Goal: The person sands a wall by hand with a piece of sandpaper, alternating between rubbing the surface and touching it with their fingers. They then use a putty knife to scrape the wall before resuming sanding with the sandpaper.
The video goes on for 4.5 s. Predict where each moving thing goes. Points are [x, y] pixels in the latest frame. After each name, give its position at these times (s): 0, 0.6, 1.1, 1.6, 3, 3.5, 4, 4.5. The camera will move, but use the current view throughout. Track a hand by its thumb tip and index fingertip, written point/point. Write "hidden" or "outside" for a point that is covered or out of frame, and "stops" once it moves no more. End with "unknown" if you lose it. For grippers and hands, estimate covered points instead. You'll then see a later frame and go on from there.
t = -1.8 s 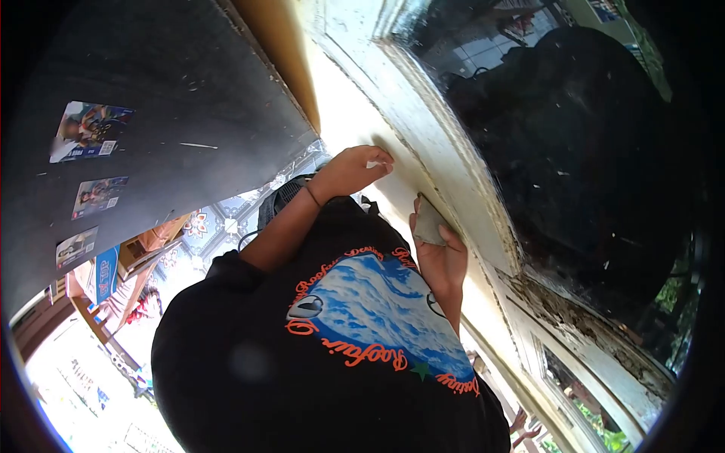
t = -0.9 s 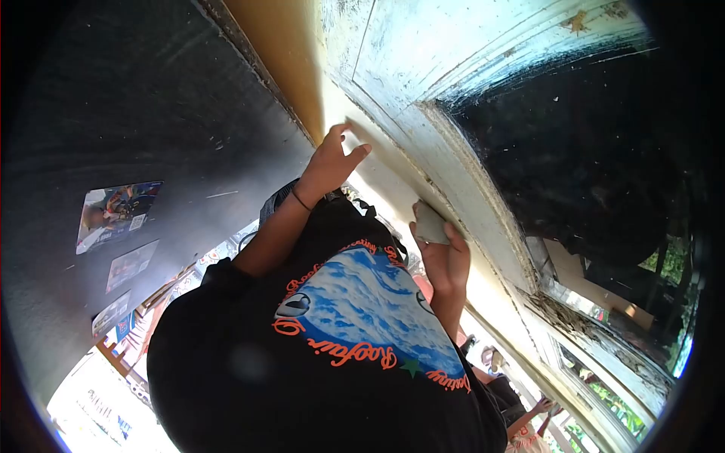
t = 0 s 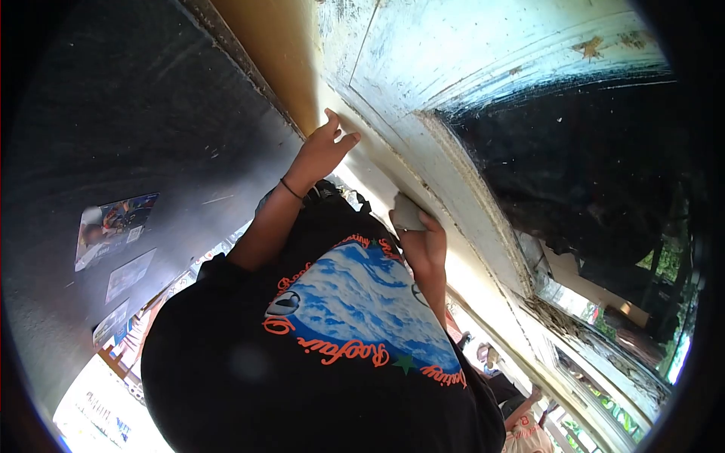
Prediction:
grey piece of sandpaper: [407, 213] [401, 195] [411, 195] [384, 184] [420, 243] [407, 237] [421, 241] [407, 233]
left hand: [359, 136]/[331, 116] [360, 138]/[347, 125] [364, 156]/[358, 135] [372, 150]/[363, 134] [365, 183]/[370, 186] [365, 175]/[370, 185] [369, 176]/[374, 185] [371, 180]/[374, 183]
right hand: [425, 212]/[419, 195] [418, 195]/[410, 175] [433, 197]/[419, 167] [404, 185]/[390, 167] [432, 239]/[423, 215] [421, 234]/[414, 219] [438, 242]/[426, 220] [422, 234]/[413, 218]

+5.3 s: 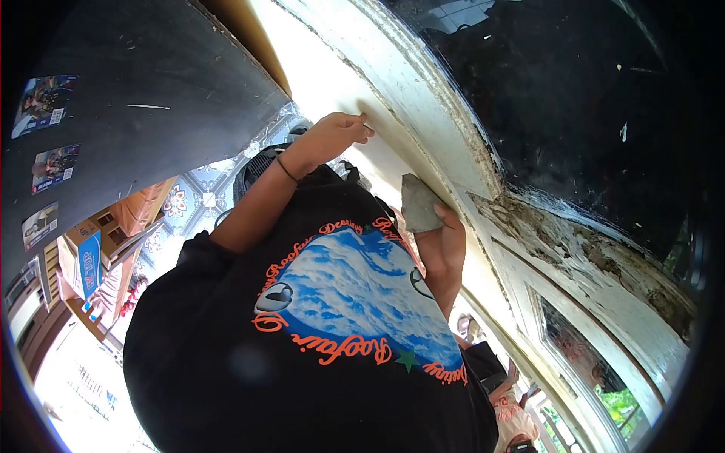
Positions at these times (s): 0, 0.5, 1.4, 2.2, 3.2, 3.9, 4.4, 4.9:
right hand: [437, 204]/[423, 182] [434, 203]/[425, 182] [443, 204]/[429, 182] [433, 207]/[425, 193] [437, 208]/[431, 201] [444, 202]/[436, 193] stops

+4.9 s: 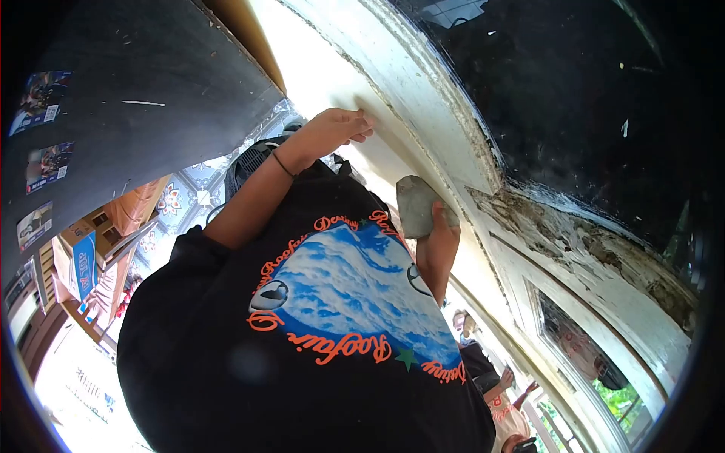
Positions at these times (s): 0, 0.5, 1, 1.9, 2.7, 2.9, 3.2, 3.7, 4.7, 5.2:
grey piece of sandpaper: [417, 206] [405, 198] [412, 208] [408, 202] [413, 203] [412, 203] [410, 203] [408, 203] [394, 184] [402, 193]
left hand: [373, 117]/[373, 131] [372, 120]/[373, 127] [370, 120]/[371, 130] [376, 121]/[376, 130] [235, 92]/[326, 76] [106, 346]/[182, 233] outside unknown
right hand: [441, 201]/[433, 191] [430, 198]/[425, 191] [433, 202]/[422, 192] [430, 199]/[423, 190] [440, 197]/[429, 190] [432, 214]/[434, 199] [434, 207]/[430, 197] [430, 204]/[420, 193] [300, 119]/[300, 118] [425, 191]/[413, 180]

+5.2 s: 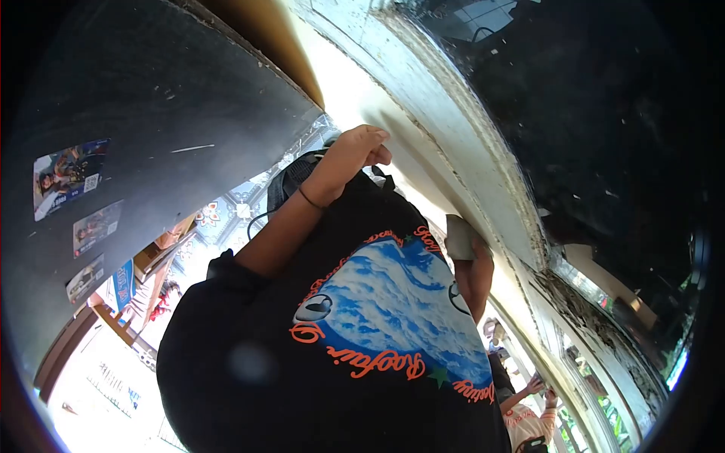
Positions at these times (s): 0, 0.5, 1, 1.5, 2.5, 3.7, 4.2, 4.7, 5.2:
grey piece of sandpaper: [459, 237] [453, 235] [467, 255] [465, 241] [470, 243] [454, 229] [458, 237] [453, 231] [445, 223]
left hand: [390, 136]/[395, 142] [415, 163]/[397, 141] [420, 165]/[405, 144] [416, 159]/[415, 146] [410, 157]/[416, 151] [428, 174]/[405, 144] [425, 173]/[409, 146] [421, 172]/[410, 146] [428, 177]/[416, 146]
right hand: [480, 236]/[469, 223] [471, 237]/[463, 223] [485, 254]/[474, 234] [484, 244]/[475, 225] [491, 244]/[477, 227] [472, 228]/[461, 215] [478, 236]/[465, 222] [472, 229]/[460, 217] [464, 216]/[453, 202]

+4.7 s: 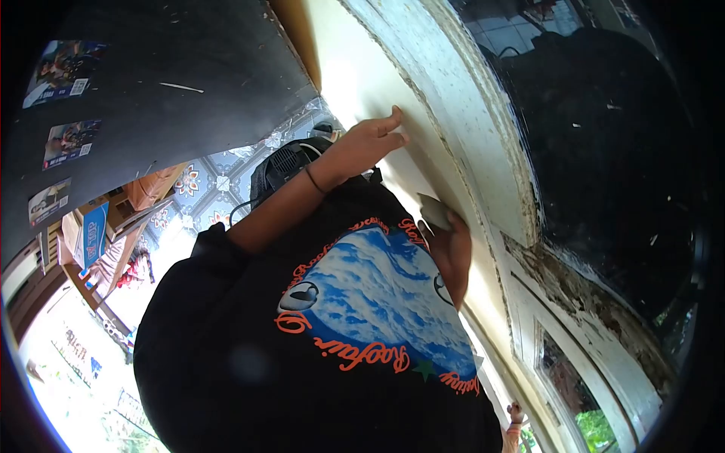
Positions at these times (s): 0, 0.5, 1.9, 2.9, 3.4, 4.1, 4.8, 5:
grey piece of sandpaper: [434, 212] [426, 200] [331, 34] [324, 36] [334, 48] [330, 48] [336, 52] [346, 57]
left hand: [407, 137]/[399, 115] [414, 143]/[405, 115] [337, 30]/[348, 37] [332, 32]/[325, 34] [343, 43]/[334, 43] [334, 38]/[349, 52] [339, 37]/[334, 37] [352, 48]/[341, 45]
right hand: [454, 211]/[443, 198] [448, 195]/[437, 181] [469, 251]/[466, 241] [469, 244]/[463, 235] [468, 244]/[457, 233] [467, 245]/[459, 240] [463, 241]/[458, 236] [464, 238]/[458, 232]

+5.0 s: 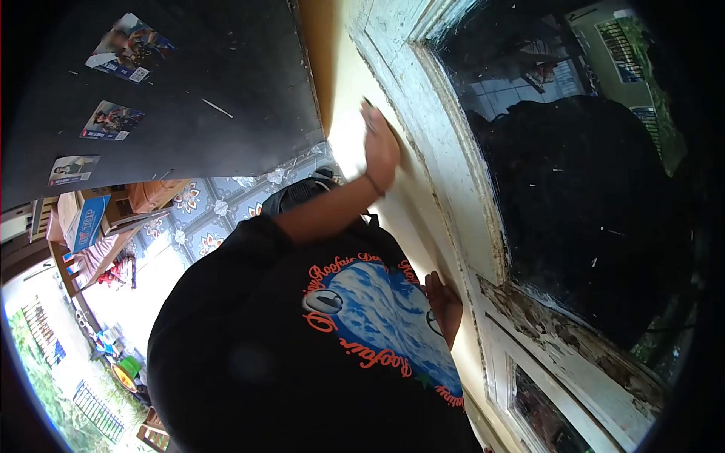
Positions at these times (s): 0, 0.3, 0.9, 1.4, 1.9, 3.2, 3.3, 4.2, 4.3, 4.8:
grey piece of sandpaper: [369, 117] [361, 119] [415, 203] [374, 143] [392, 182] [404, 198] [411, 212] [413, 237] [410, 232] [408, 220]
left hand: [378, 111]/[366, 105] [371, 116]/[389, 120] [422, 210]/[412, 187] [383, 143]/[372, 128] [399, 185]/[394, 171] [411, 206]/[414, 215] [422, 231]/[423, 228] [423, 227]/[421, 232] [419, 221]/[418, 225] [413, 210]/[413, 214]
right hand: [449, 285]/[444, 280] [453, 296]/[442, 285] [447, 284]/[437, 270] [466, 308]/[462, 294] [456, 286]/[452, 275] [449, 276]/[446, 267] [451, 275]/[447, 265] [423, 244]/[407, 237] [421, 237]/[408, 232] [424, 231]/[419, 224]

